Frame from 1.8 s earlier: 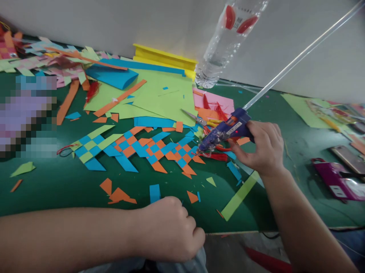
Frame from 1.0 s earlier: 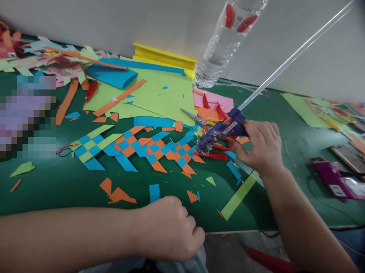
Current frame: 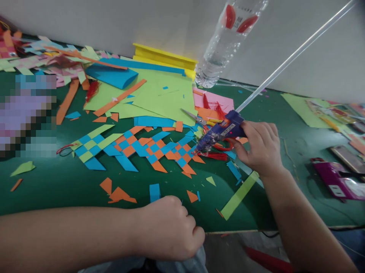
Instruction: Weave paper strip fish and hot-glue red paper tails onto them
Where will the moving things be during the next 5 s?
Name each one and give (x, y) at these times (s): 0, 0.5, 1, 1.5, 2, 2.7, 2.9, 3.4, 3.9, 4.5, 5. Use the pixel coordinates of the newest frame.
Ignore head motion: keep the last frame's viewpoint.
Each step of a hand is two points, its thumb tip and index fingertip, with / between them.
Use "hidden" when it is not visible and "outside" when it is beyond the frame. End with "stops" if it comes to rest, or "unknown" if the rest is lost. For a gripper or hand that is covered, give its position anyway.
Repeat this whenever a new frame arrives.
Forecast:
blue hot glue gun: (222, 130) (222, 131) (225, 130) (224, 129) (224, 128) (234, 120) (230, 123) (222, 128) (221, 129) (223, 127) (224, 126)
right hand: (229, 139)/(233, 123) (229, 141)/(236, 121) (230, 140)/(241, 119) (226, 141)/(238, 120) (228, 139)/(237, 121) (233, 135)/(250, 113) (232, 136)/(247, 115) (227, 140)/(238, 119) (228, 140)/(232, 121) (230, 139)/(238, 118) (229, 138)/(240, 120)

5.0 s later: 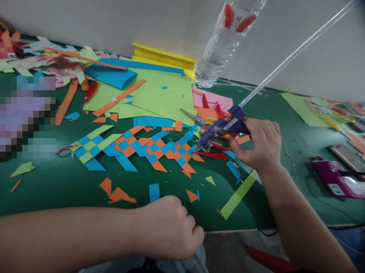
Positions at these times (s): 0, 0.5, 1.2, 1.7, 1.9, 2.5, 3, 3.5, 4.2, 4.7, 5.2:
blue hot glue gun: (224, 126) (219, 128) (223, 126) (226, 125) (225, 125) (232, 122) (229, 124) (225, 125) (223, 126) stops
right hand: (228, 138)/(239, 119) (225, 139)/(234, 120) (228, 138)/(239, 117) (230, 137)/(241, 116) (229, 137)/(242, 117) (231, 136)/(249, 115) (229, 138)/(245, 116) (228, 138)/(240, 117) (229, 138)/(236, 120) stops

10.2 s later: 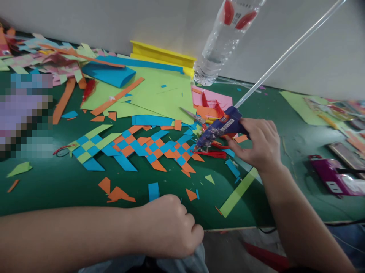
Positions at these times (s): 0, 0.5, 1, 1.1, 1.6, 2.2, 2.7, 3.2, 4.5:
blue hot glue gun: (220, 127) (222, 125) (230, 117) (231, 115) (243, 104) (247, 88) (238, 91) stops
right hand: (227, 138)/(234, 118) (228, 137)/(239, 116) (230, 132)/(243, 111) (229, 131)/(243, 110) (236, 120)/(249, 106) (241, 97)/(254, 92) (235, 96)/(246, 95) (245, 84)/(250, 80) (210, 130)/(213, 122)

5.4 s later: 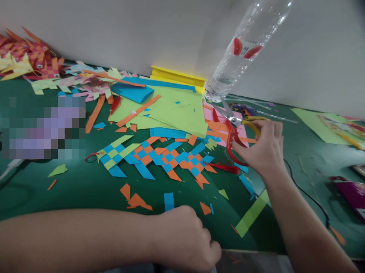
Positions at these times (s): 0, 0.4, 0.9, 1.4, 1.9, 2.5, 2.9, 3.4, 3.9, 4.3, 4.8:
scissors with red and yellow handles: (236, 120) (246, 119) (253, 119) (230, 135) (198, 166) (196, 168) (206, 155) (221, 137) (211, 153) (210, 151) (211, 149)
left hand: (203, 248)/(197, 250) (205, 251)/(198, 250) (206, 252)/(198, 250) (203, 250)/(198, 250) (211, 249)/(199, 248) (210, 249)/(199, 248) (209, 250)/(199, 250) (206, 249)/(198, 249) (208, 249)/(199, 249) stops
right hand: (231, 141)/(249, 124) (236, 138)/(262, 119) (248, 133)/(274, 118) (231, 145)/(247, 125) (211, 168)/(209, 153) (215, 165)/(208, 160) (220, 158)/(217, 146) (229, 149)/(235, 126) (220, 156)/(225, 141) (210, 165)/(221, 139) (214, 161)/(224, 137)

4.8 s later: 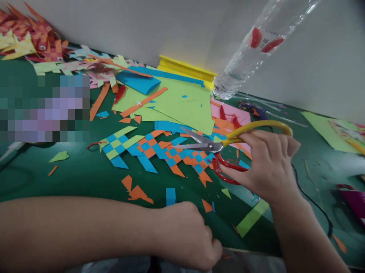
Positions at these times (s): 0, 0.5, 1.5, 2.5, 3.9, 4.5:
scissors with red and yellow handles: (217, 147) (236, 151) (232, 158) (238, 157) (224, 144) (208, 153)
right hand: (220, 160)/(235, 135) (248, 160)/(253, 140) (250, 161)/(244, 146) (253, 159)/(250, 146) (232, 159)/(237, 138) (222, 163)/(220, 145)

